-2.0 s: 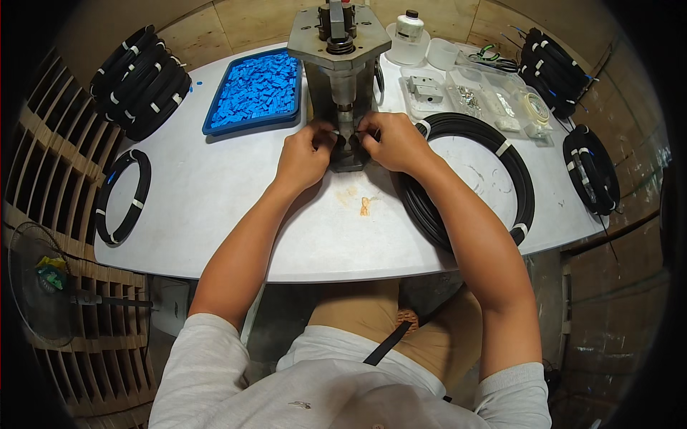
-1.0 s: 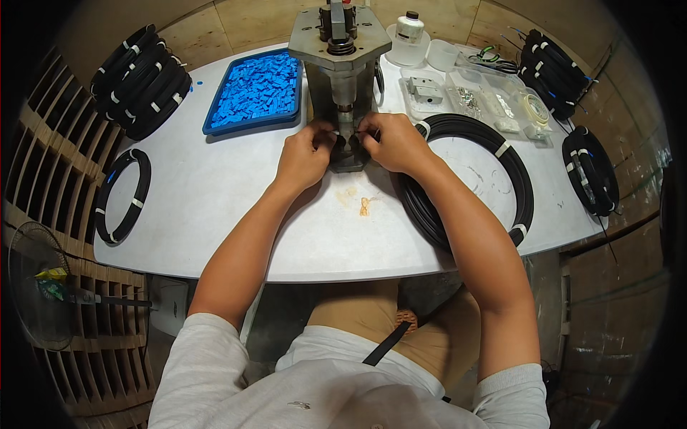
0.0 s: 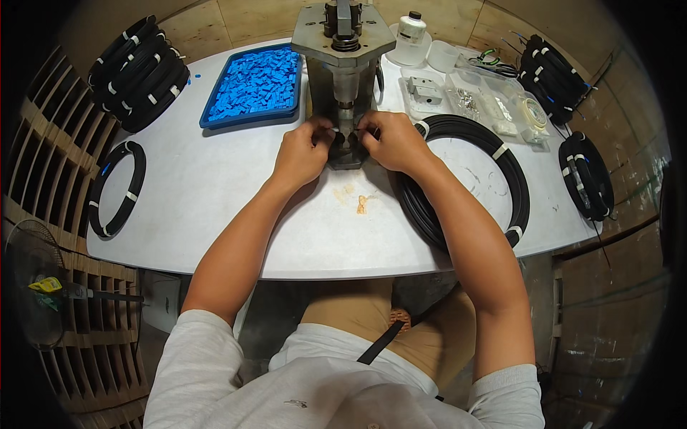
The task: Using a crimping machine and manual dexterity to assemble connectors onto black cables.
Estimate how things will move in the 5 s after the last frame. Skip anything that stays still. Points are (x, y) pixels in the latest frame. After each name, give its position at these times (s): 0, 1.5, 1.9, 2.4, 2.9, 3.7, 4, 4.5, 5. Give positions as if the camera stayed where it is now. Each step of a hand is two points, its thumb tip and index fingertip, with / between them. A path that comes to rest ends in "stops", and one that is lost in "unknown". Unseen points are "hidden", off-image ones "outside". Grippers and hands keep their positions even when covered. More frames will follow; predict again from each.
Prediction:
small silver connector: (336, 130) (341, 139) (341, 150) stops
left hand: (327, 136)/(329, 127) (331, 142)/(331, 135) (333, 155)/(328, 149) stops
right hand: (366, 136)/(362, 129) (366, 146)/(366, 142) (366, 157)/(367, 152) (367, 162)/(369, 153) (371, 158)/(367, 148) (367, 160)/(369, 152) stops

